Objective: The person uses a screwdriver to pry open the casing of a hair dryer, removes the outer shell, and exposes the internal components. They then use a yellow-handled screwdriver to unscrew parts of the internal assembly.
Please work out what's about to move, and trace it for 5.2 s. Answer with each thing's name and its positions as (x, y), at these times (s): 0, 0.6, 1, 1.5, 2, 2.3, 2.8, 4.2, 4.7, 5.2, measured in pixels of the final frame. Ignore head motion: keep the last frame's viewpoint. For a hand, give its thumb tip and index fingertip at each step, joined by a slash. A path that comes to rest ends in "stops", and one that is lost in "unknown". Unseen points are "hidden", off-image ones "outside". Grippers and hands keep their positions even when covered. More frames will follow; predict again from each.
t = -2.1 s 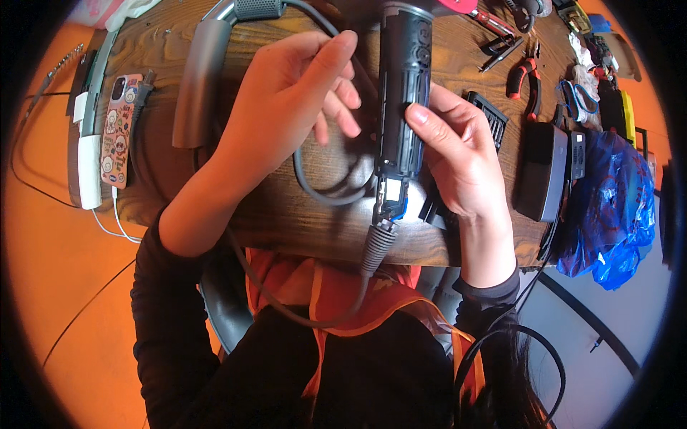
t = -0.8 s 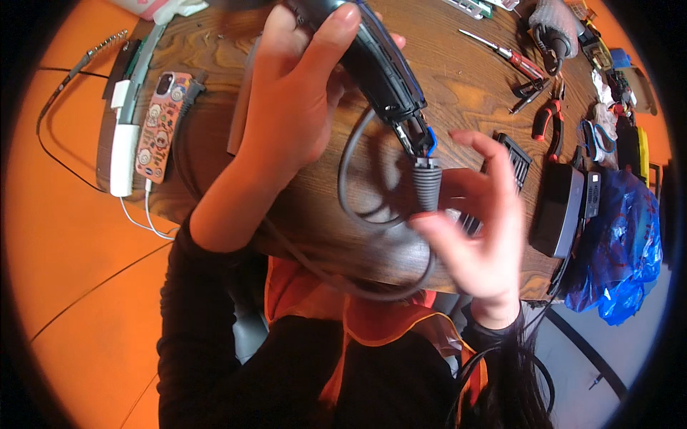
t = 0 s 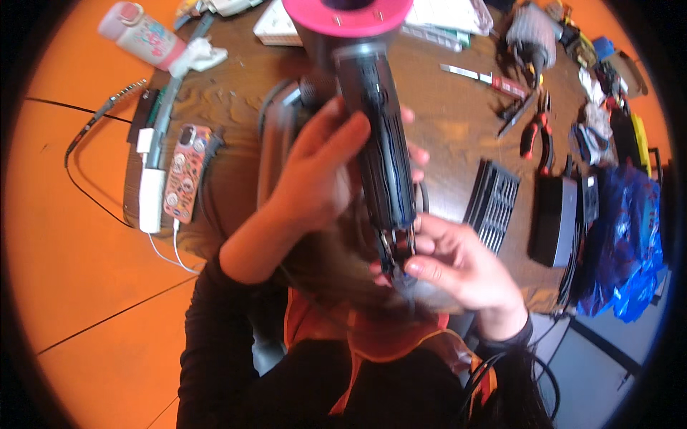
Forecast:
grey and pink hair dryer: (370, 97) (363, 130) (352, 123) (336, 87) (353, 99) (379, 114) (382, 123) (391, 123) (388, 113) (409, 132)
left hand: (353, 111)/(384, 94) (329, 89)/(373, 67) (285, 82)/(358, 60) (295, 105)/(355, 66) (322, 116)/(373, 109) (334, 123)/(384, 196) (356, 147)/(387, 149) (310, 129)/(412, 129) (358, 124)/(409, 130) (370, 140)/(424, 140)
right hand: (403, 265)/(383, 231) (406, 251)/(384, 213) (413, 241)/(395, 211) (383, 260)/(375, 253) (584, 294)/(608, 230) unknown

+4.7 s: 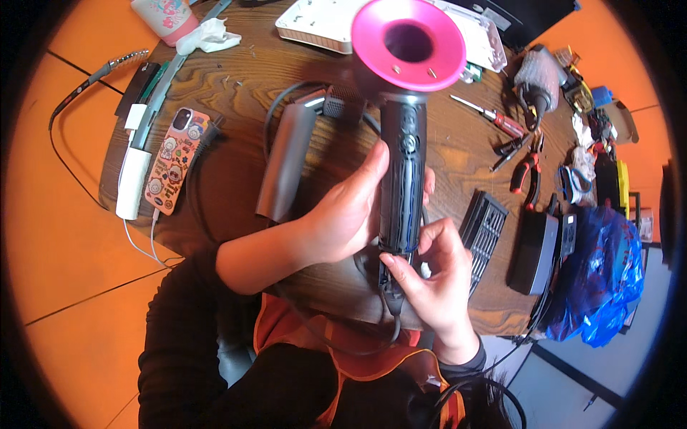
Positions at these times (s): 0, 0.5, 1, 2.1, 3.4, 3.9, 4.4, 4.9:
grey and pink hair dryer: (404, 134) (420, 156) (421, 160) (447, 152) (429, 153) stops
left hand: (375, 140)/(421, 154) (386, 158)/(433, 165) (396, 166)/(428, 151) (402, 161)/(428, 129) (423, 194)/(437, 146) (425, 198)/(440, 148) (423, 206)/(440, 159) (422, 206)/(436, 152)
right hand: (384, 257)/(419, 249) (378, 274)/(421, 265) (380, 271)/(422, 266) (422, 265)/(432, 192) (401, 285)/(447, 190) (398, 280)/(446, 189) (420, 273)/(450, 189) (405, 279)/(446, 188)

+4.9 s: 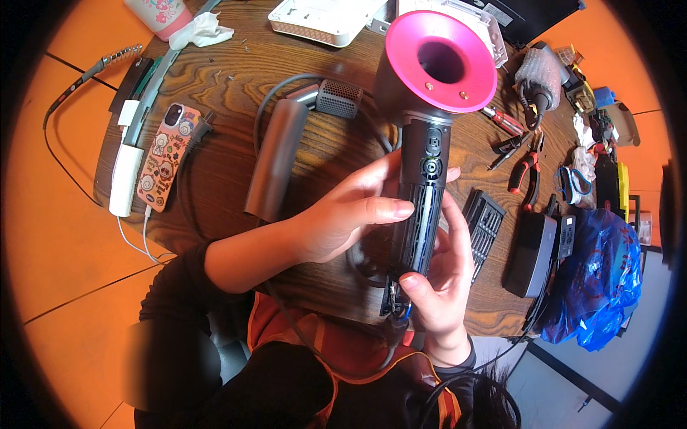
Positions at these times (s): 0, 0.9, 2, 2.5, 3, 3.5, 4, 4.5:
grey and pink hair dryer: (426, 152) (420, 154) (418, 155) (421, 151) (425, 153) (423, 146) (415, 139) (413, 142)
left hand: (414, 207)/(431, 149) (411, 203)/(426, 140) (412, 222)/(425, 132) (410, 193)/(426, 136) (412, 196)/(428, 144) (421, 208)/(433, 141) (418, 194)/(430, 144) (413, 189)/(422, 141)
right hand: (395, 281)/(441, 187) (385, 281)/(434, 186) (377, 277)/(433, 182) (381, 278)/(433, 183) (382, 277)/(433, 184) (386, 288)/(435, 184) (382, 284)/(431, 184) (378, 272)/(428, 184)

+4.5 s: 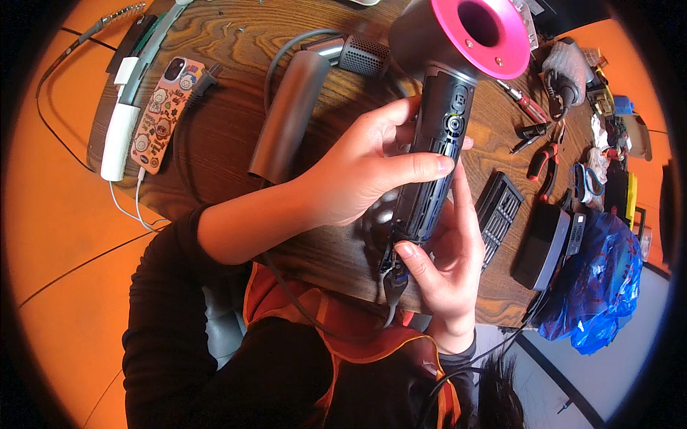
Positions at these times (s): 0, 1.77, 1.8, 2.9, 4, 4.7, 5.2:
grey and pink hair dryer: (445, 110) (416, 125) (415, 125) (398, 107) (414, 110) stops
red and black needle-nose pliers: (549, 153) (549, 153) (549, 153) (549, 153) (546, 143) (567, 205) (556, 182)
left hand: (444, 161)/(453, 112) (425, 114)/(433, 129) (423, 113)/(432, 130) (389, 102)/(409, 109) (422, 120)/(436, 113) (404, 71)/(449, 125) (410, 94)/(444, 112)
right hand: (396, 249)/(454, 158) (383, 240)/(423, 176) (384, 240)/(423, 176) (375, 228)/(411, 164) (533, 141)/(539, 157) (578, 257)/(564, 217) (567, 187)/(551, 184)

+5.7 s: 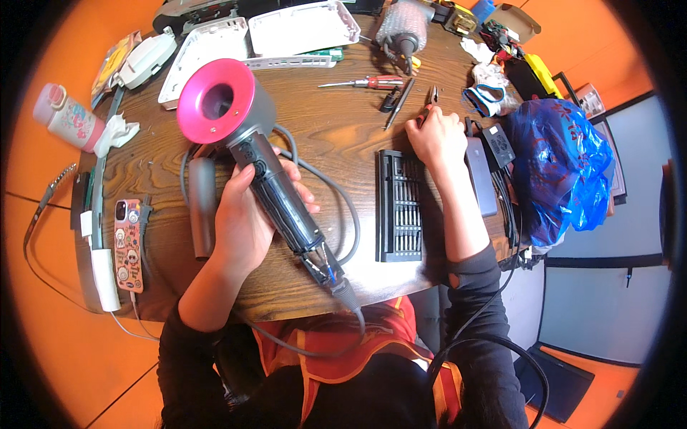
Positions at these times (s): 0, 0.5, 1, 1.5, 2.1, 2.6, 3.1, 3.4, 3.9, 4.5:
grey and pink hair dryer: (254, 158) (256, 158) (257, 157) (257, 158) (260, 157) (257, 153) (262, 144) (272, 144) (268, 156) (244, 160)
red and black needle-nose pliers: (433, 104) (430, 110) (427, 117) stops
yellow-handled screwdriver: (414, 61) (414, 61) (414, 61) (414, 61) (414, 61) (414, 61) (400, 55) (438, 32) (532, 119) (494, 137)
bubble-wrapped appliance with cord: (403, 27) (403, 27) (403, 27) (403, 27) (402, 26) (412, 27) (415, 35) stops
left hand: (247, 161)/(277, 154) (250, 161)/(279, 156) (249, 162)/(280, 157) (251, 160)/(276, 157) (250, 160)/(278, 151) (253, 153)/(279, 154) (261, 146)/(284, 142) (273, 152)/(290, 142) (260, 157)/(290, 144) (221, 162)/(265, 141)
right hand: (411, 121)/(434, 117) (399, 96)/(416, 88) (400, 100)/(416, 86) (398, 90)/(382, 78) (413, 64)/(425, 46) (425, 52)/(418, 40) (410, 58)/(410, 48) (436, 26)/(442, 25) (522, 136)/(526, 107) (530, 149)/(512, 118)

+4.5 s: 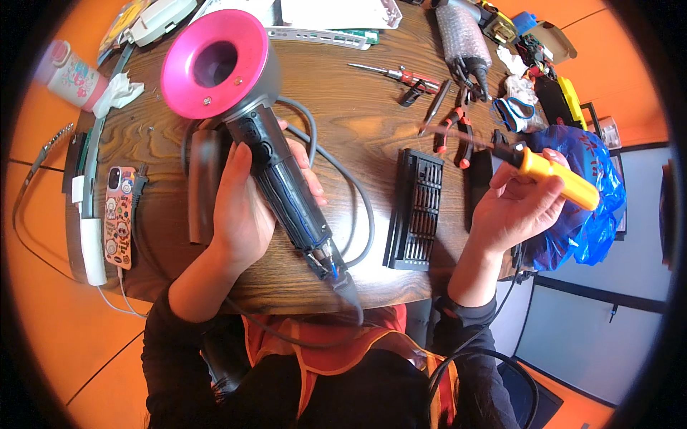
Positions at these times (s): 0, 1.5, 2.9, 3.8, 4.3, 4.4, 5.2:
grey and pink hair dryer: (259, 139) (197, 153) (182, 167) (184, 162) (187, 163) stops
yellow-handled screwdriver: (534, 165) (428, 63) (468, 85) (437, 144) (461, 83) (464, 80) (470, 117)
left hand: (233, 140)/(286, 120) (184, 169)/(219, 127) (183, 186)/(203, 148) (180, 181)/(203, 142) (185, 184)/(206, 142) stops
right hand: (566, 187)/(552, 148) (429, 91)/(431, 69) (447, 97)/(454, 93) (443, 155)/(442, 143) (453, 94)/(465, 98) (454, 92)/(466, 96) (465, 126)/(476, 127)

